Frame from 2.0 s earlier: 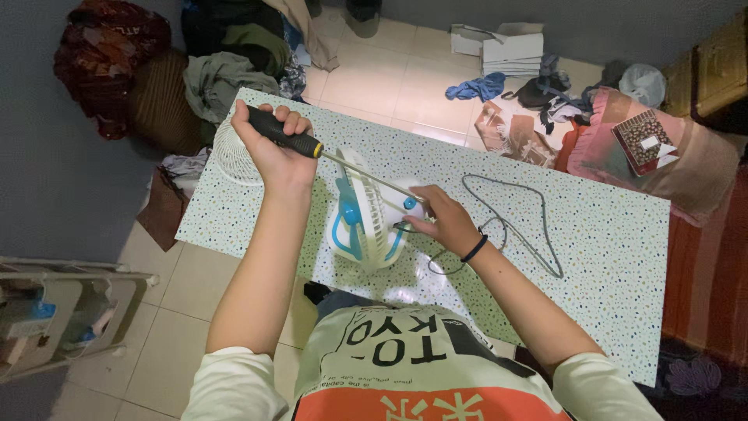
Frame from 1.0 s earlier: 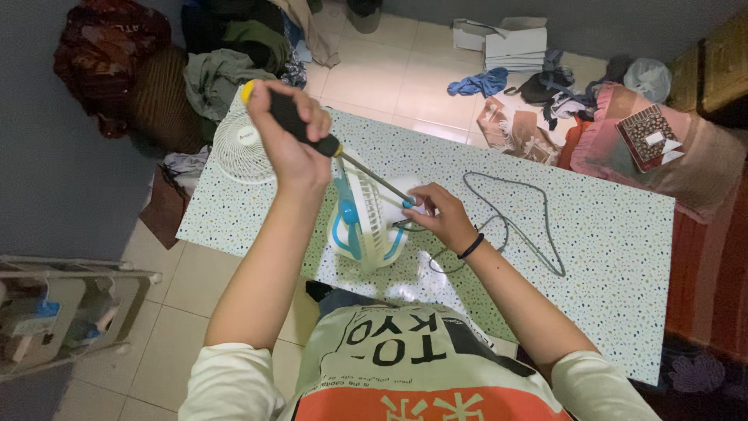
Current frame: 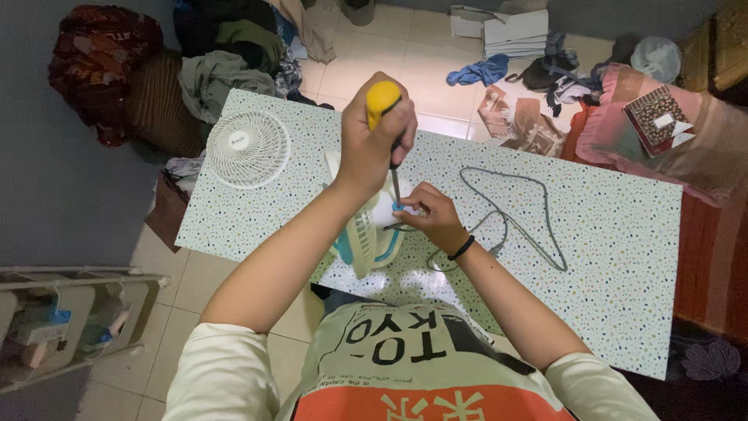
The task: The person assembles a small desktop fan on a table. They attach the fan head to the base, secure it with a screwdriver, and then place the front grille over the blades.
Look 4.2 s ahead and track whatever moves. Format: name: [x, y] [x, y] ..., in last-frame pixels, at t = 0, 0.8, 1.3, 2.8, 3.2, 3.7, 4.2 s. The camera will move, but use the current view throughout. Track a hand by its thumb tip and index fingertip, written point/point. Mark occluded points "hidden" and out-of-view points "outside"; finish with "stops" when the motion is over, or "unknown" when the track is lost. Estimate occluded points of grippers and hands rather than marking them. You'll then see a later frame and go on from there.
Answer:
black and yellow screwdriver: [392, 158] [408, 150] [421, 143] [410, 199] [384, 172] [399, 152] [395, 180]
white and blue desk fan: [367, 222] [367, 222] [367, 225] [350, 230] [341, 221] [350, 211] [345, 219]
left hand: [409, 102]/[404, 108] [442, 129]/[429, 130] [459, 128]/[438, 116] [416, 229]/[458, 204] [393, 198]/[413, 164] [431, 140]/[426, 132] [420, 204]/[422, 176]
right hand: [397, 216]/[402, 206] [397, 219]/[403, 208] [399, 220]/[406, 209] [378, 228]/[398, 205] [375, 229]/[386, 225] stops

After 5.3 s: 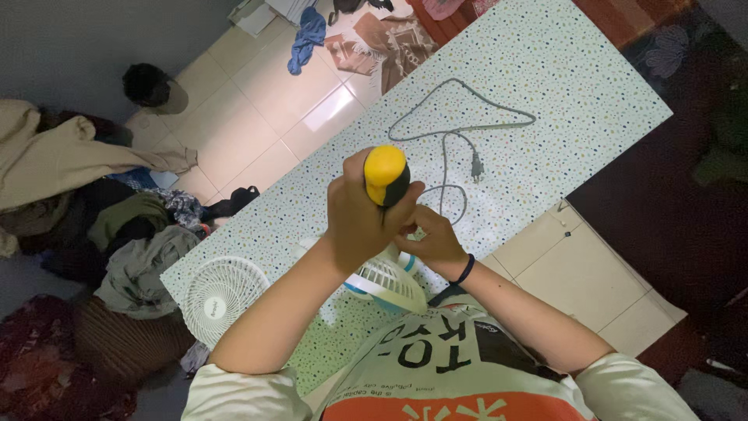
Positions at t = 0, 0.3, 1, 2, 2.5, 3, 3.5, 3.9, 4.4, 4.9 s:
black and yellow screwdriver: [388, 199] [397, 197] [396, 203] [408, 207] [417, 203] [425, 212] stops
white and blue desk fan: [376, 267] [374, 265] [369, 263] [371, 254] [372, 264] [373, 258] [370, 251] stops
left hand: [423, 187]/[377, 148] [431, 202]/[405, 151] [406, 226]/[420, 154] [399, 217]/[441, 187] [410, 208]/[452, 184] [382, 233]/[420, 189] [369, 242]/[401, 203] [370, 237]/[400, 198] [373, 238]/[402, 200] [372, 232]/[397, 194]
right hand: [394, 238]/[397, 225] [395, 241]/[396, 227] [394, 244]/[396, 228] [399, 243]/[403, 228] [493, 188]/[470, 148] [458, 198]/[440, 159] [444, 198]/[463, 159] [428, 190]/[474, 170] [423, 159]/[480, 159] [414, 185]/[432, 179]

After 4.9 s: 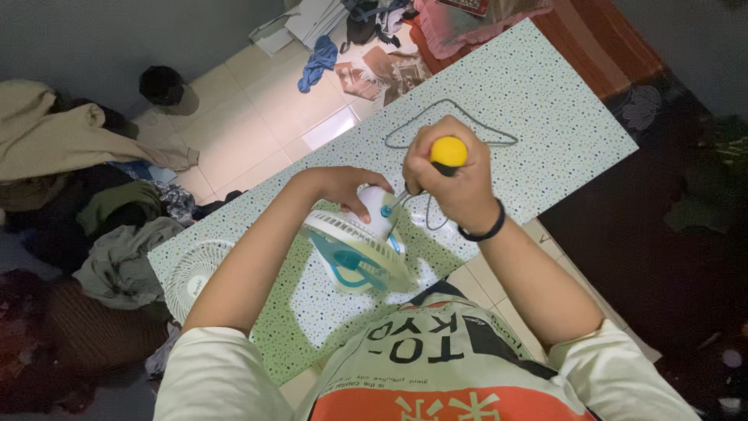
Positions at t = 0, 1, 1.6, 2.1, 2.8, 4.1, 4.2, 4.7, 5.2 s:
black and yellow screwdriver: [421, 182] [402, 181] [416, 162] [439, 162] [462, 211] [464, 215] [464, 215] [463, 214] [190, 392]
white and blue desk fan: [361, 240] [364, 241] [362, 240] [361, 241] [356, 242] [357, 243] [358, 243] [356, 243] [313, 298]
left hand: [365, 224]/[391, 193] [366, 223]/[389, 191] [365, 223]/[386, 190] [368, 224]/[391, 194] [371, 222]/[374, 208] [378, 215]/[384, 205] [378, 215]/[383, 206] [375, 217]/[389, 199] [355, 193]/[356, 159]
right hand: [408, 158]/[424, 153] [414, 143]/[431, 129] [440, 97]/[451, 90] [489, 105]/[495, 95] [449, 174]/[455, 171] [445, 180]/[451, 175] [445, 179]/[451, 176] [447, 183]/[452, 179] [316, 263]/[292, 211]

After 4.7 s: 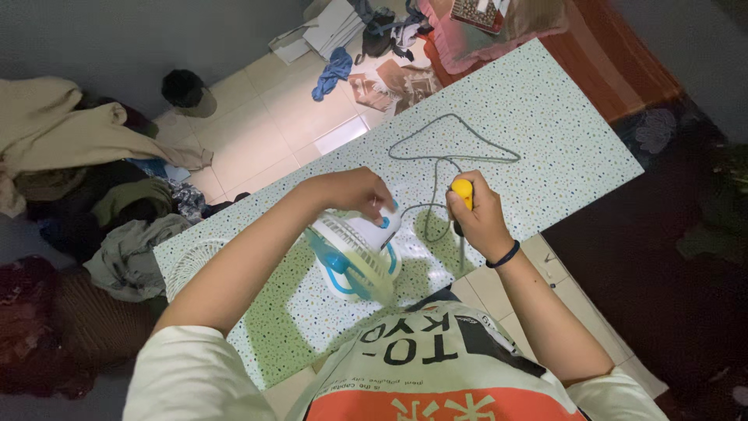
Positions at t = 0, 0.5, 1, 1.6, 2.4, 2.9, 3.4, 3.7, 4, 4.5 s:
black and yellow screwdriver: [462, 222] [271, 282] [249, 264] [290, 282] [277, 288] stops
white and blue desk fan: [358, 248] [321, 287] [315, 296] [314, 270] [346, 233] [355, 226] [370, 219] [343, 211] stops
left hand: [378, 225]/[393, 208] [359, 199]/[361, 166] [265, 254]/[258, 245] [303, 280]/[290, 276] [352, 270]/[333, 240] [369, 271]/[349, 240] [377, 280]/[337, 241] [324, 274]/[314, 266] [276, 291]/[270, 289] [237, 305]/[221, 303]
right hand: [450, 194]/[455, 190] [317, 263]/[296, 211] [329, 243]/[338, 220] [341, 222]/[319, 213] [333, 205]/[345, 187] [334, 191]/[347, 179] [350, 167]/[358, 158] [343, 163]/[335, 147] [295, 223]/[283, 216] [254, 274]/[244, 257]

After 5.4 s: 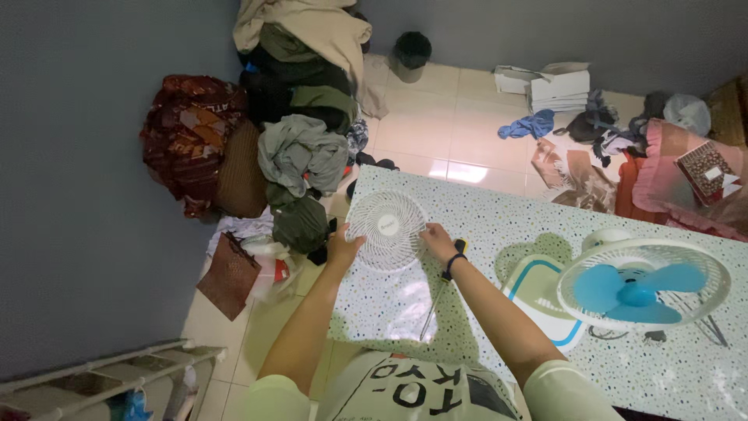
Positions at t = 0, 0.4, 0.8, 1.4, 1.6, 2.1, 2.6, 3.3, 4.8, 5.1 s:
white and blue desk fan: [619, 290] [619, 290] [619, 290] [619, 290] [619, 290] [619, 290] [619, 290] [683, 332] [632, 305] [633, 305]
round white front grille: [387, 230] [384, 230] [400, 240] [511, 288] [574, 307] [686, 340] [691, 333] [725, 343] [662, 309] [665, 311]
left hand: [366, 237]/[348, 222] [361, 234]/[344, 224] [376, 237]/[353, 222] [472, 268]/[435, 233] [532, 289]/[498, 245] [634, 318]/[600, 265] [625, 306]/[600, 267] [648, 305]/[639, 265] [547, 283]/[545, 273] [549, 285]/[546, 276]
right hand: [418, 229]/[425, 221] [419, 237]/[422, 234] [435, 252]/[446, 242] [534, 312]/[544, 288] [589, 331]/[600, 307] [681, 355]/[696, 332] [672, 353]/[705, 329] [720, 351]/[731, 335] [687, 332]/[674, 328] [691, 335]/[679, 328]

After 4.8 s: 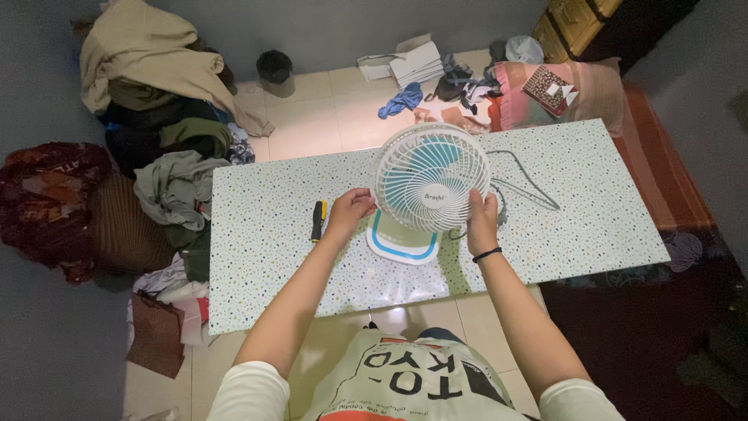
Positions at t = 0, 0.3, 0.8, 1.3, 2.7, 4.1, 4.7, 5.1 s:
left hand: [370, 200]/[371, 194] [372, 201]/[373, 195] [371, 200]/[368, 184] [367, 194]/[367, 182] [368, 193]/[368, 182] [381, 207]/[372, 176] [385, 204]/[373, 186] [386, 201]/[378, 194]
right hand: [476, 191]/[473, 194] [476, 191]/[474, 192] [468, 189]/[489, 175] [487, 182]/[477, 181] [475, 180]/[485, 172] [442, 189]/[487, 157] [413, 190]/[432, 122] [414, 184]/[441, 121]

